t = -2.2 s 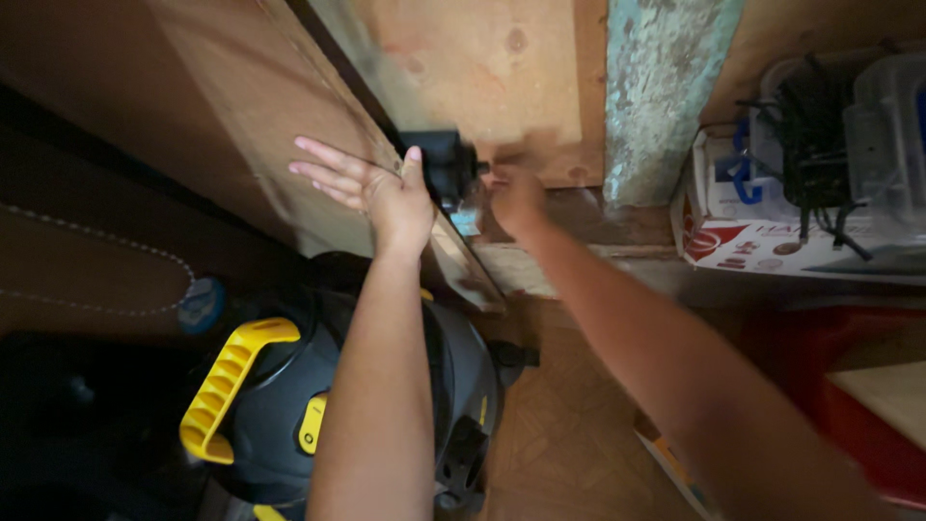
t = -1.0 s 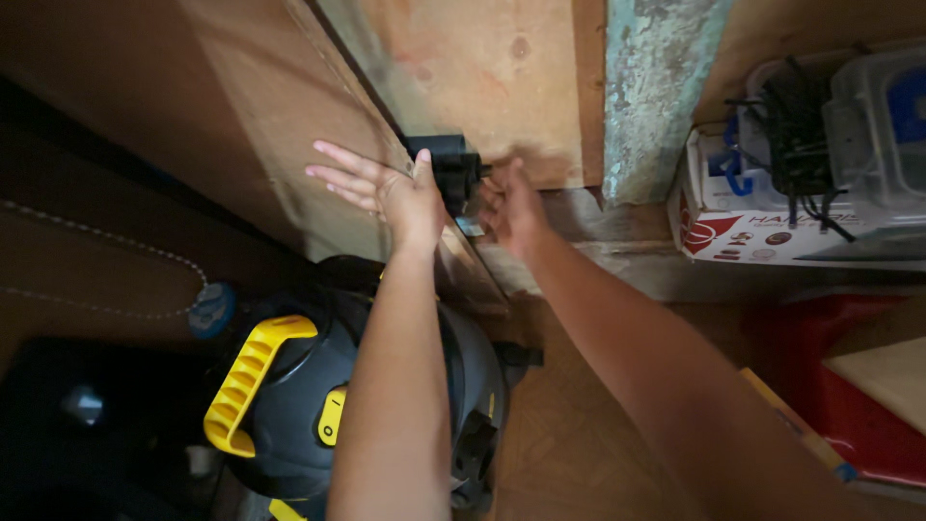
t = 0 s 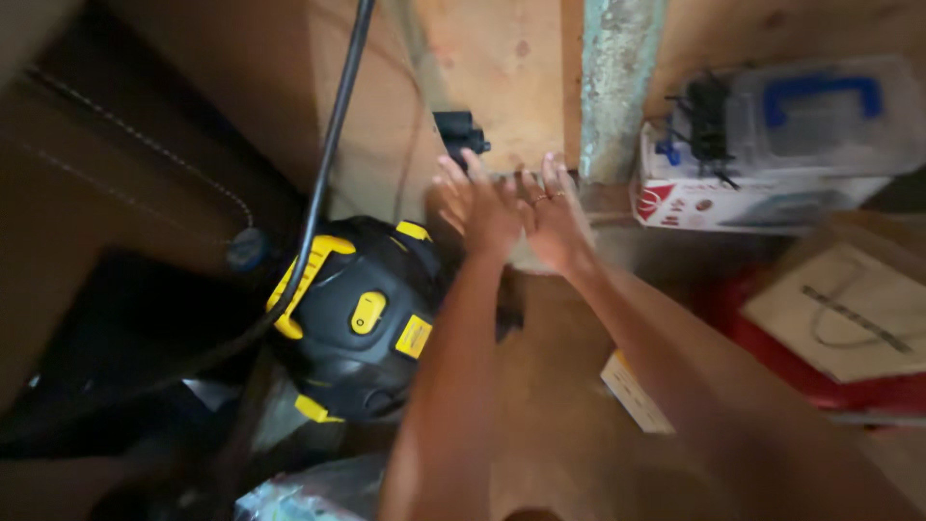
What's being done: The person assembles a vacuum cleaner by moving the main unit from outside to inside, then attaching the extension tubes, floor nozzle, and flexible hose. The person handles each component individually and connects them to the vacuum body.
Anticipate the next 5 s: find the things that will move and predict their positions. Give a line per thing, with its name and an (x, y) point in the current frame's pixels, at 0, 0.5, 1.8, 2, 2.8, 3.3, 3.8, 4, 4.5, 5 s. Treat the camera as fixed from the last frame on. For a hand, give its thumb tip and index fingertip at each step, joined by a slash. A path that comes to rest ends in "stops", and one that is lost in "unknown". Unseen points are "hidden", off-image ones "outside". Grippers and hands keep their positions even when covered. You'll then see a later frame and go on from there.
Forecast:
left hand: (509, 180)/(462, 149) (594, 221)/(552, 171) unknown
right hand: (517, 203)/(519, 172) (588, 224)/(588, 172) unknown

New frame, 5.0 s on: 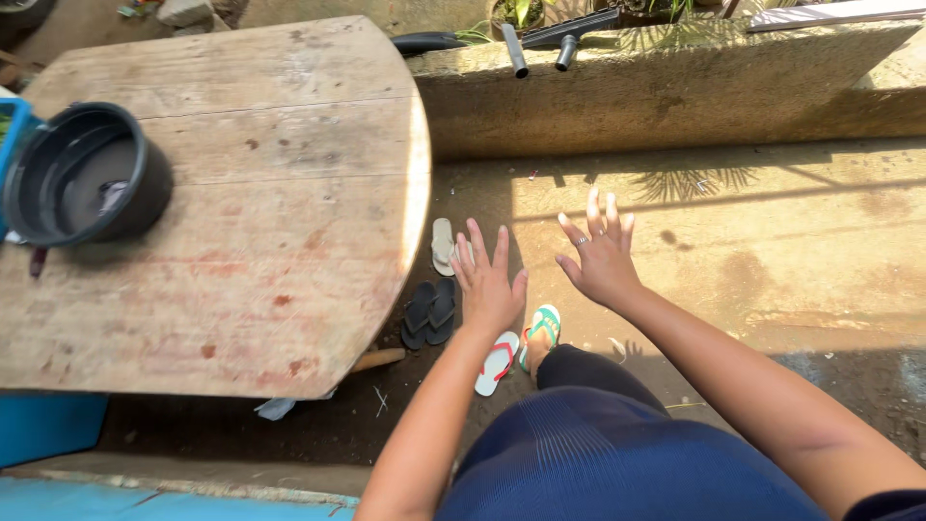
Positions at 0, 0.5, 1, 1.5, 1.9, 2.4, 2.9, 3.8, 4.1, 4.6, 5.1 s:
black narrow crevice tool: (514, 49) (514, 49) (514, 49) (509, 45) (433, 56) (429, 53) (428, 57) (478, 191) (551, 307) outside outside
black wide floor nozzle: (572, 29) (572, 29) (572, 29) (572, 29) (572, 29) (571, 27) (560, 34) (558, 146) (648, 280) outside outside
left hand: (525, 279)/(502, 233) (509, 104)/(497, 66) (456, 98)/(446, 71) (457, 83)/(443, 58) (453, 74)/(435, 66) (441, 75)/(433, 76) (438, 80)/(429, 77) (495, 208)/(491, 201) (568, 332)/(566, 310) outside outside
right hand: (557, 259)/(560, 218) (536, 105)/(541, 77) (518, 80)/(523, 62) (510, 75)/(520, 61) (451, 102)/(452, 86) (555, 61)/(574, 46) (549, 61)/(563, 63) (543, 198)/(552, 184) (610, 345)/(632, 313) outside outside

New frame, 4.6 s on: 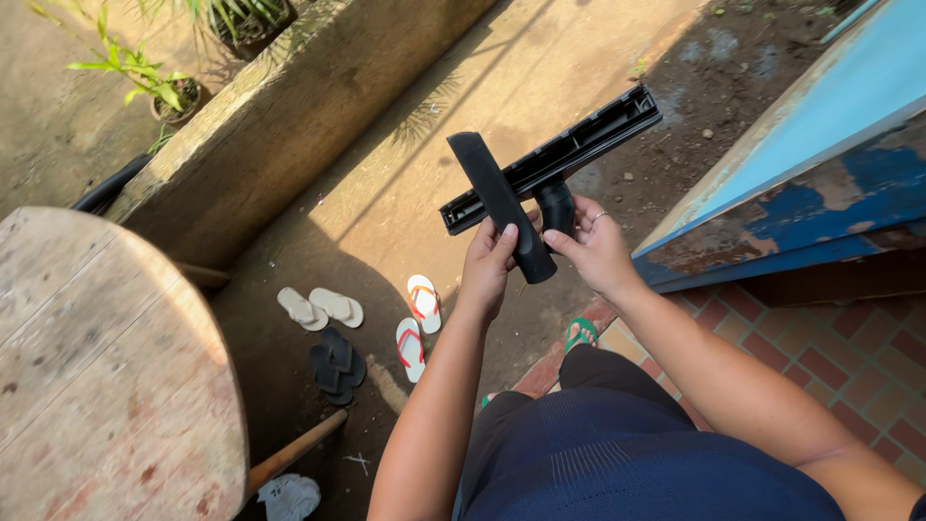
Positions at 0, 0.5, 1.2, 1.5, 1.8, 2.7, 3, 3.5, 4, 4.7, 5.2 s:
black narrow crevice tool: (499, 207) (619, 212) (807, 380) outside outside outside outside outside outside outside outside
black wide floor nozzle: (551, 162) (674, 159) (854, 387) outside outside outside outside outside outside outside outside
left hand: (512, 225)/(521, 210) (586, 214)/(616, 222) (815, 387)/(800, 360) outside outside outside outside outside outside outside outside
right hand: (550, 237)/(561, 198) (680, 238)/(710, 190) (837, 440)/(905, 428) outside outside outside outside unknown

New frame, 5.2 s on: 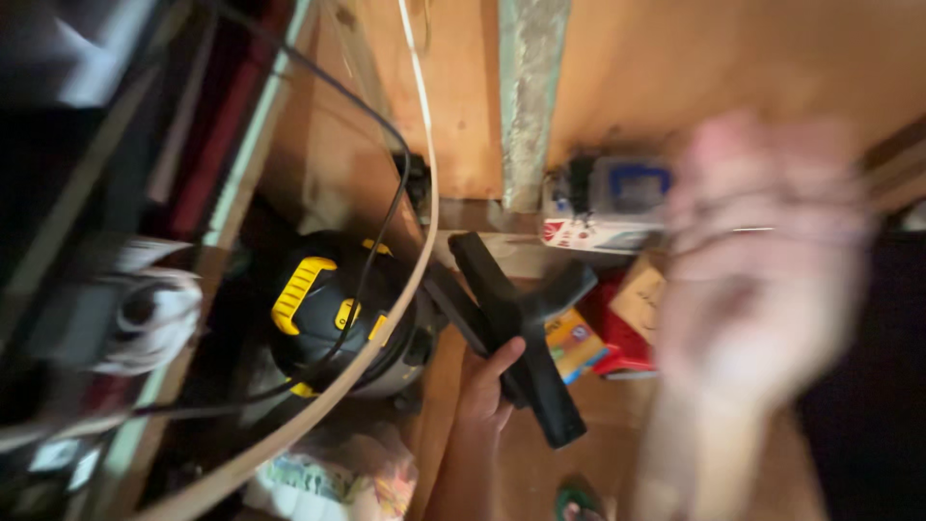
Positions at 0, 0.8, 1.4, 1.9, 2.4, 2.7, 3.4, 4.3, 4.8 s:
black narrow crevice tool: (466, 318) (434, 275) (440, 274) (369, 280) (376, 296) (374, 285) (366, 282) (404, 162) (403, 166)
black wide floor nozzle: (518, 330) (461, 265) (457, 270) (442, 178) (403, 160) (395, 170) (410, 192) stops
left hand: (519, 345)/(511, 314) (464, 275)/(460, 266) (452, 270)/(467, 264) (377, 281)/(364, 266) (380, 296)/(372, 285) (380, 295)/(372, 284) (374, 288)/(365, 269) (383, 293)/(365, 264) (383, 293)/(365, 263)
right hand: (732, 236)/(735, 172) (480, 324)/(492, 284) (481, 306)/(486, 278) (468, 221)/(473, 190) (412, 174)/(403, 145) (399, 174)/(391, 160) (395, 289)/(397, 274) (407, 169)/(413, 145) (417, 176)/(423, 151)

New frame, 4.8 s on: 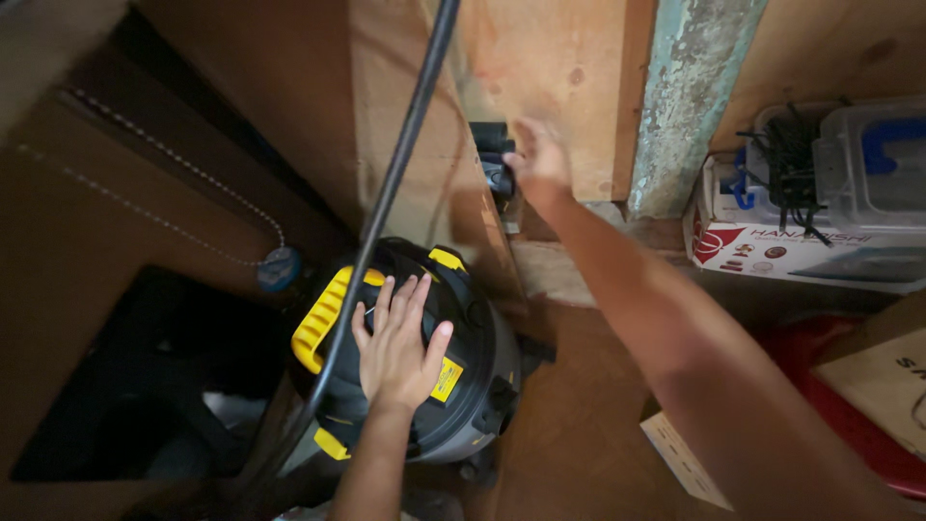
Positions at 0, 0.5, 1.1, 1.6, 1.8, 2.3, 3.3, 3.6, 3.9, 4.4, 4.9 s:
left hand: (449, 324)/(424, 276) (470, 338)/(440, 287) outside unknown
right hand: (509, 158)/(520, 121) (540, 307)/(549, 252) outside unknown

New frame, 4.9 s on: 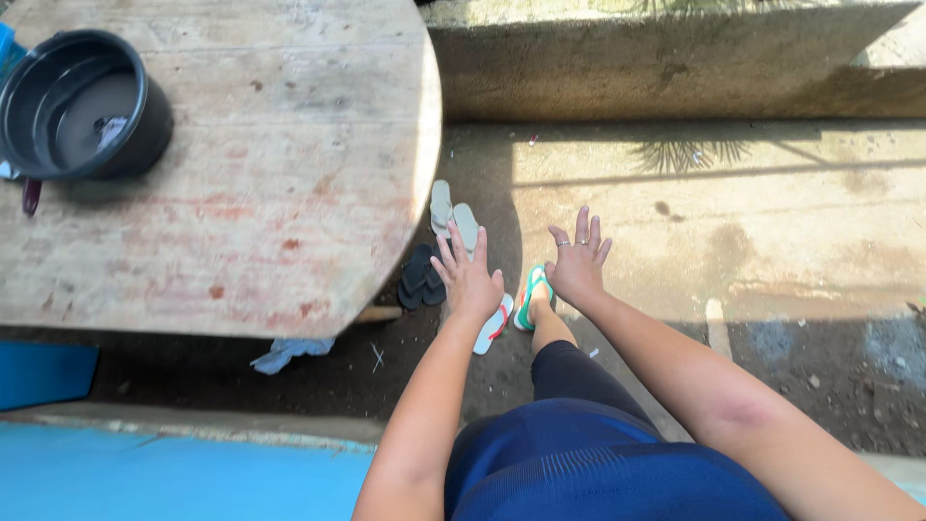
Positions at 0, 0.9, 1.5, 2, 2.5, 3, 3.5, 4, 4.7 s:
left hand: (499, 278)/(480, 229) (430, 22)/outside (430, 19)/outside (431, 18)/outside (431, 17)/outside (427, 17)/outside (424, 9)/(427, 8) (495, 105)/(518, 97) (726, 303)/(750, 270)
right hand: (547, 270)/(552, 230) (444, 43)/(441, 14) (408, 11)/outside (406, 11)/(412, 4) (415, 11)/outside outside (479, 26)/outside (575, 187)/(560, 144) outside

